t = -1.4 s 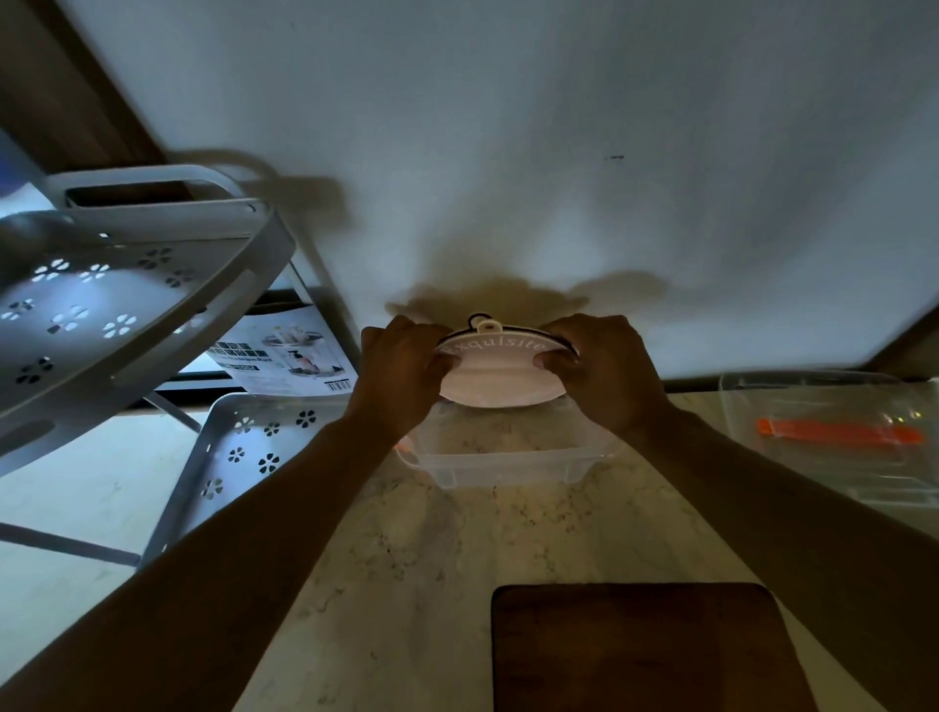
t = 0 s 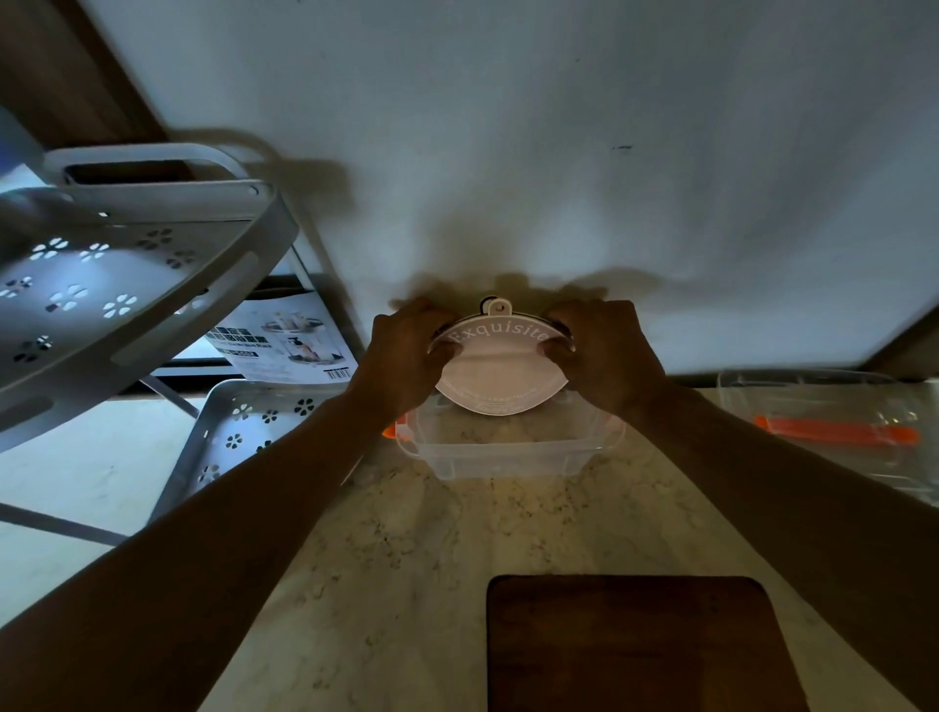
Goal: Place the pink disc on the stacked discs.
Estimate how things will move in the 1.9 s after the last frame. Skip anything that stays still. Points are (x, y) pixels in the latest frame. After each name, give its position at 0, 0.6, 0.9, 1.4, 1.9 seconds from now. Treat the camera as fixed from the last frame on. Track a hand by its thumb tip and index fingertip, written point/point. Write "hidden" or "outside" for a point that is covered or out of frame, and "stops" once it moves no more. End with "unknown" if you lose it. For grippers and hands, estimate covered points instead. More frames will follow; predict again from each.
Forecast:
left hand: (456, 343)/(457, 329) (454, 328)/(450, 319) (454, 329)/(450, 320) (472, 318)/(470, 316) (481, 313)/(478, 314)
right hand: (541, 342)/(544, 330) (538, 330)/(542, 313) (539, 333)/(549, 319) (512, 308)/(512, 297) (514, 307)/(516, 302)

